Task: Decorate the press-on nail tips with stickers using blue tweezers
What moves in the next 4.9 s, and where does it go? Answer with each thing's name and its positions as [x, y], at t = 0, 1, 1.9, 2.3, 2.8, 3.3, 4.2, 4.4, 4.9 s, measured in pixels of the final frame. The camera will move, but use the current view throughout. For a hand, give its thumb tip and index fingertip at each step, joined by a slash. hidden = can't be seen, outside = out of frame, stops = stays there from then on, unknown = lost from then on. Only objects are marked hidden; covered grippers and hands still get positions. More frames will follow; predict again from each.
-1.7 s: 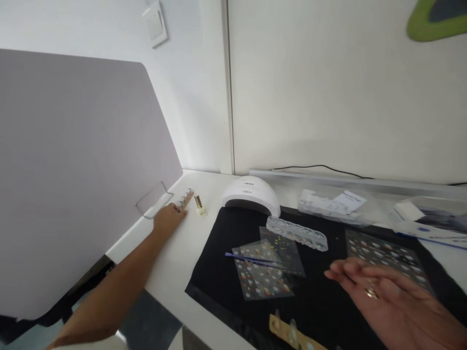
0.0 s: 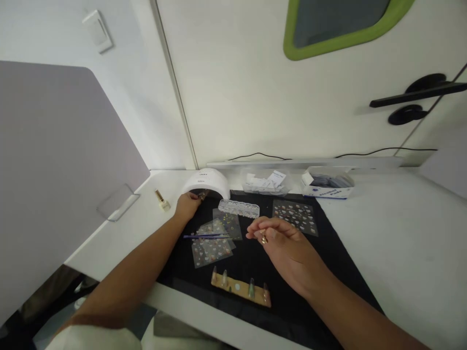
press-on nail tip on gold holder: [263, 239] [271, 237] [259, 257] [249, 267] [248, 262] [249, 247] [242, 247] stops
left hand: [201, 199]/[197, 197] [215, 176]/[213, 169] [223, 221]/[230, 211] [243, 258]/[249, 253] [243, 257]/[242, 259] [235, 239]/[231, 241] [235, 243]/[232, 236] [237, 242]/[232, 244] [236, 242]/[232, 242]
right hand: [266, 226]/[256, 222] [274, 227]/[268, 226] [266, 251]/[253, 245] [252, 261]/[244, 259] [254, 259]/[250, 257] [254, 245]/[250, 242] [241, 251]/[240, 243] [240, 251]/[244, 244] [239, 253]/[244, 250]

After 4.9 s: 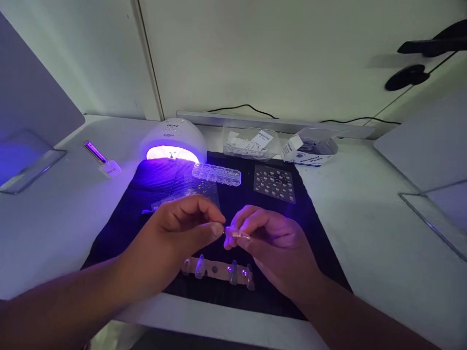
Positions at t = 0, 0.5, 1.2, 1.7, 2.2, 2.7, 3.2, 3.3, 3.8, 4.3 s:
press-on nail tip on gold holder: [236, 233] [233, 230] [235, 240] [235, 243] [236, 245] [235, 249] [242, 249] stops
left hand: [229, 226]/[224, 226] [230, 229]/[224, 224] [229, 235]/[223, 236] [231, 239]/[226, 237] [235, 244]/[225, 238] [234, 242]/[222, 239] [230, 230]/[222, 232] [223, 229]/[224, 237] [228, 247]/[240, 247] [228, 252]/[239, 253]
right hand: [231, 240]/[241, 238] [238, 238]/[247, 237] [231, 239]/[245, 239] [224, 243]/[242, 240] [225, 246]/[243, 242] [224, 247]/[243, 245] [230, 249]/[248, 244] [233, 247]/[249, 242] [237, 250]/[247, 240] [230, 249]/[242, 237]

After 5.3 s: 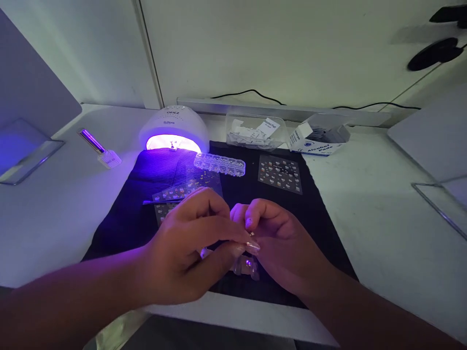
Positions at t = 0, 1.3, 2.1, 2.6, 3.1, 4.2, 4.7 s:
press-on nail tip on gold holder: [252, 243] [251, 236] [248, 239] [246, 246] [240, 256] [215, 258] hidden
left hand: [239, 240]/[255, 240] [240, 251]/[252, 247] [233, 261]/[258, 242] [253, 286]/[267, 222] [254, 286]/[248, 243] [213, 270]/[215, 263] [206, 262]/[237, 248]
right hand: [240, 242]/[252, 232] [244, 247]/[248, 225] [244, 251]/[243, 227] [240, 256]/[239, 228] [246, 238]/[241, 214] [270, 201]/[267, 190] [264, 201]/[265, 190]

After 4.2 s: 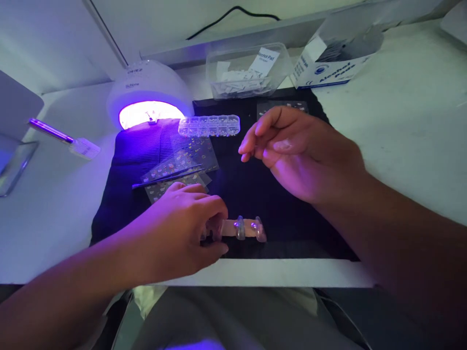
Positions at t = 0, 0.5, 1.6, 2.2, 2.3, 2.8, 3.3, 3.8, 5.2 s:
blue tweezers: [168, 178] [168, 178] [168, 178] [189, 155] [187, 155] [251, 165] [299, 144] [389, 105] [377, 174]
clear sheet of yellow doodle stickers: [196, 154] [196, 154] [196, 154] [196, 154] [196, 154] [196, 154] [196, 154] [206, 154] [231, 150]
left hand: [220, 238]/[220, 232] [210, 232]/[242, 212] [176, 173]/[181, 147] [171, 157]/[172, 164] [175, 151]/[176, 160] [224, 180]/[232, 179] [144, 111]/[156, 116] [188, 143]/[178, 133] [222, 189]/[214, 149]
right hand: [272, 151]/[265, 136] [264, 151]/[263, 137] [266, 153]/[257, 137] [266, 153]/[255, 136] [268, 158]/[257, 137] [234, 168]/[212, 158] unknown

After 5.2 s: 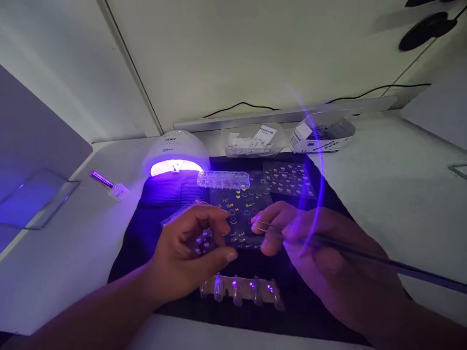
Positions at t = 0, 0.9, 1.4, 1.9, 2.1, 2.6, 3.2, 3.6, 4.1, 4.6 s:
blue tweezers: [361, 255] [348, 253] [350, 251] [337, 266] [333, 265] [315, 260] [298, 257] [305, 260] [328, 266] [320, 272]
left hand: [234, 250]/[230, 218] [238, 251]/[227, 219] [237, 263]/[229, 218] [231, 244]/[235, 219] [229, 238]/[236, 225] [228, 238]/[233, 224] [225, 236]/[228, 218] [226, 237]/[232, 226] [232, 245]/[239, 228] [229, 245]/[235, 244]
right hand: [321, 259]/[288, 247] [324, 265]/[306, 252] [321, 257]/[291, 238] [310, 275]/[281, 253] [303, 274]/[278, 255] [291, 260]/[268, 249] [289, 260]/[267, 253] [289, 259]/[274, 247] [293, 267]/[291, 262] [279, 268]/[277, 263]

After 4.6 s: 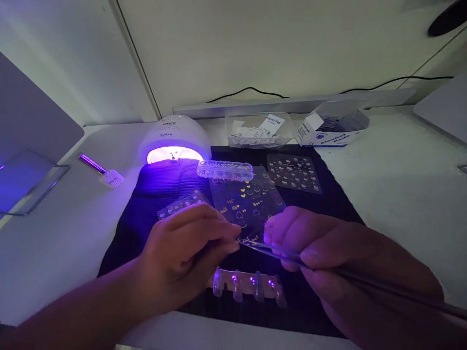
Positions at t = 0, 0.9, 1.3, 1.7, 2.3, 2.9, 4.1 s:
blue tweezers: [350, 277] [330, 271] [316, 271] [319, 270] [318, 264] [323, 251] [318, 282]
clear sheet of yellow doodle stickers: [247, 203] [251, 201] [252, 204] [250, 206] [250, 207] [244, 206] [210, 204]
left hand: [234, 240]/[242, 240] [228, 230]/[242, 231] [225, 226]/[237, 224] [229, 232]/[240, 231] [230, 235]/[240, 237] [227, 228]/[237, 221] [232, 304]/[232, 268]
right hand: [296, 269]/[299, 266] [286, 268]/[297, 270] [277, 263]/[293, 271] [276, 266]/[294, 270] [279, 265]/[279, 266] [280, 240]/[284, 239] [285, 276]/[274, 273]

